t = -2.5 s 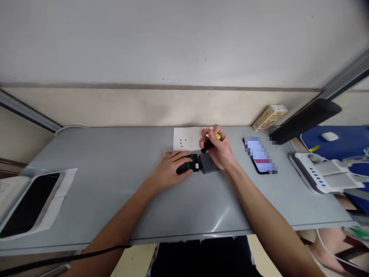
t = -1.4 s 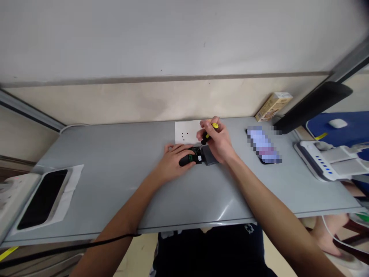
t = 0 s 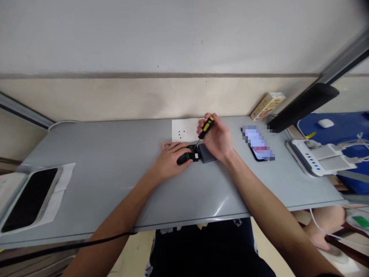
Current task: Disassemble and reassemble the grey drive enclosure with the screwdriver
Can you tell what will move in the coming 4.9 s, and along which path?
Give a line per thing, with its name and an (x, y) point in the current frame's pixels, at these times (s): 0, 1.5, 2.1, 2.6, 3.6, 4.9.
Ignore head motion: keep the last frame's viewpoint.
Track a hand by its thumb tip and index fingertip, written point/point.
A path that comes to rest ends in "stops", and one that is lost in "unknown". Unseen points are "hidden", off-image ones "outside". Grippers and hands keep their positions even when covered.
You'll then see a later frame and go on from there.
black and yellow screwdriver: (204, 132) (209, 126) (203, 131) (198, 133) (186, 136) (187, 132)
left hand: (191, 159)/(192, 154) (181, 148)/(183, 143) (181, 147)/(181, 147) (168, 143)/(175, 143) (174, 149)/(179, 149) (174, 149)/(179, 148)
right hand: (215, 113)/(207, 122) (222, 113)/(216, 122) (212, 117)/(208, 125) (204, 122)/(202, 127) (183, 127)/(184, 131) (196, 116)/(187, 123)

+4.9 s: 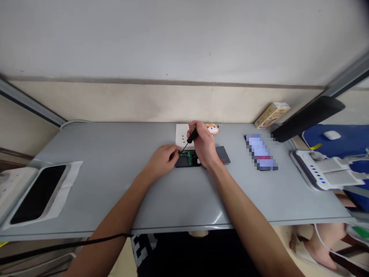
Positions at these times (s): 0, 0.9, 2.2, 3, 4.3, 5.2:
black and yellow screwdriver: (191, 137) (194, 137) (197, 142) (225, 158) (214, 134) (212, 141)
grey enclosure base with green circuit board: (188, 158) (188, 158) (188, 159) (188, 157) (198, 160) (194, 155)
grey enclosure cover: (219, 155) (219, 155) (219, 155) (214, 157) (199, 155) (194, 150)
tiny black screw: (187, 136) (187, 136) (187, 136) (187, 136) (187, 136) (183, 147)
left hand: (177, 153)/(182, 152) (177, 152)/(182, 152) (177, 153)/(182, 152) (181, 167)/(183, 148) (189, 163)/(188, 154) (181, 160)/(181, 149)
right hand: (201, 122)/(192, 128) (206, 121)/(197, 124) (200, 125)/(202, 132) (218, 167)/(213, 151) (224, 128)/(215, 133) (222, 133)/(214, 139)

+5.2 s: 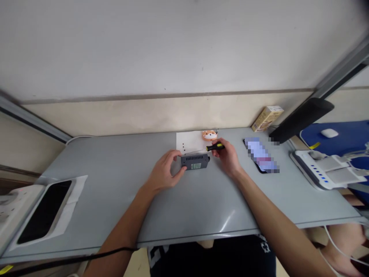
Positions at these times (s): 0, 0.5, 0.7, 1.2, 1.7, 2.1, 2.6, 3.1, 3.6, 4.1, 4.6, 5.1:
black and yellow screwdriver: (212, 148) (210, 152) (211, 152) (204, 149) (218, 146) (219, 149) (219, 148) (202, 148) (212, 143) (215, 143) (212, 150) (210, 152)
grey enclosure base with green circuit board: (195, 162) (195, 163) (195, 163) (195, 163) (189, 163) (191, 162) (192, 162) (187, 162) (192, 165) (196, 167) stops
grey enclosure cover: (195, 157) (194, 158) (195, 158) (194, 158) (190, 157) (193, 157) (193, 159) (189, 156) (191, 160) (192, 164) (194, 167) (195, 167)
tiny black screw: (184, 149) (184, 149) (184, 149) (184, 150) (193, 151) hidden hidden hidden hidden hidden hidden hidden
tiny black screw: (183, 146) (183, 146) (183, 146) (183, 146) (183, 146) (183, 146) (183, 146) (183, 147) (190, 144) (192, 144) hidden hidden
left hand: (183, 168)/(183, 157) (184, 166)/(185, 163) (184, 166)/(185, 165) (184, 166)/(185, 165) (183, 163)/(189, 158) (191, 162)/(196, 160) (191, 163)/(197, 161) (182, 165)/(188, 158) (183, 161)/(183, 158) (191, 178)/(192, 160) (178, 157)/(185, 161) (180, 165)/(184, 161)
right hand: (220, 139)/(213, 145) (217, 142)/(212, 149) (219, 141)/(212, 148) (210, 143)/(205, 147) (227, 138)/(221, 143) (227, 139)/(224, 145) (227, 138)/(224, 144) (206, 147)/(202, 146) (221, 137)/(214, 142) (224, 137)/(217, 141) (221, 141)/(215, 147) (219, 142)/(213, 148)

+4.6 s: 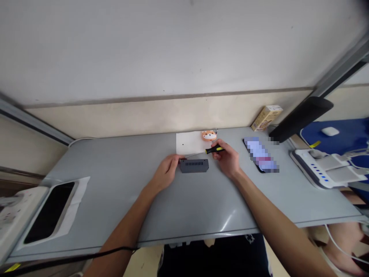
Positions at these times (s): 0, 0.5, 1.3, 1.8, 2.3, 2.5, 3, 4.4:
black and yellow screwdriver: (211, 150) (209, 152) (201, 147) (210, 144) (218, 148) (218, 147) (218, 148) (233, 163)
left hand: (178, 158)/(185, 161) (180, 166)/(184, 162) (183, 166)/(190, 161) (182, 166)/(187, 160) (188, 164)/(193, 157) (188, 164)/(193, 157) (188, 164)/(193, 157) (186, 162)/(187, 160)
right hand: (220, 141)/(214, 147) (218, 142)/(212, 149) (205, 147)/(200, 145) (219, 140)/(213, 142) (226, 141)/(223, 144) (225, 141)/(222, 145) (224, 141)/(221, 145) (241, 146)/(236, 160)

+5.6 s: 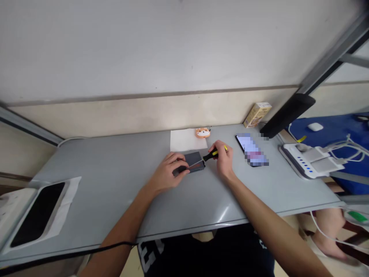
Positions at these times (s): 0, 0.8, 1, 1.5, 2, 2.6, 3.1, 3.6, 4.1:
black and yellow screwdriver: (209, 156) (215, 145) (217, 142) (219, 143) (207, 154) (199, 153) (203, 163) (207, 162) (216, 149)
grey enclosure base with green circuit board: (192, 163) (189, 164) (189, 164) (189, 171) (180, 172) (176, 178) (175, 174) stops
grey enclosure cover: (192, 162) (189, 162) (189, 162) (189, 169) (180, 170) (176, 176) (176, 172) stops
left hand: (187, 169)/(189, 168) (178, 144)/(179, 143) (176, 147)/(177, 143) (184, 166)/(189, 150) (182, 156)/(189, 155) (174, 166)/(179, 162) (179, 158)/(182, 158) (188, 167)/(190, 163) (186, 153)/(187, 156)
right hand: (216, 144)/(210, 154) (226, 135)/(218, 142) (229, 135)/(220, 140) (230, 134)/(222, 141) (212, 142)/(209, 153) (204, 146)/(201, 153) (206, 149)/(204, 160) (210, 147)/(208, 158) (224, 137)/(219, 145)

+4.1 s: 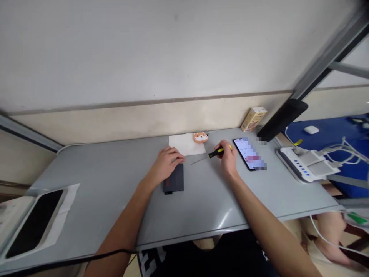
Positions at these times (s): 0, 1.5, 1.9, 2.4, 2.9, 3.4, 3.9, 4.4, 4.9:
black and yellow screwdriver: (213, 154) (213, 167) (198, 169) (216, 163) (205, 162) (199, 152) stops
grey enclosure base with green circuit board: (174, 179) (188, 176) stops
grey enclosure cover: (174, 178) (190, 174) (191, 171) (208, 165) stops
left hand: (184, 158)/(185, 161) (183, 186)/(185, 166) (188, 189)/(186, 161) (184, 185)/(185, 161) (187, 182)/(190, 168) (188, 180)/(192, 172) stops
right hand: (221, 142)/(216, 150) (214, 154)/(215, 166) (207, 158)/(203, 168) (223, 148)/(217, 159) (208, 153)/(207, 162) (205, 143)/(196, 141) (201, 140)/(198, 144) (205, 138)/(201, 142) (206, 137)/(199, 142)

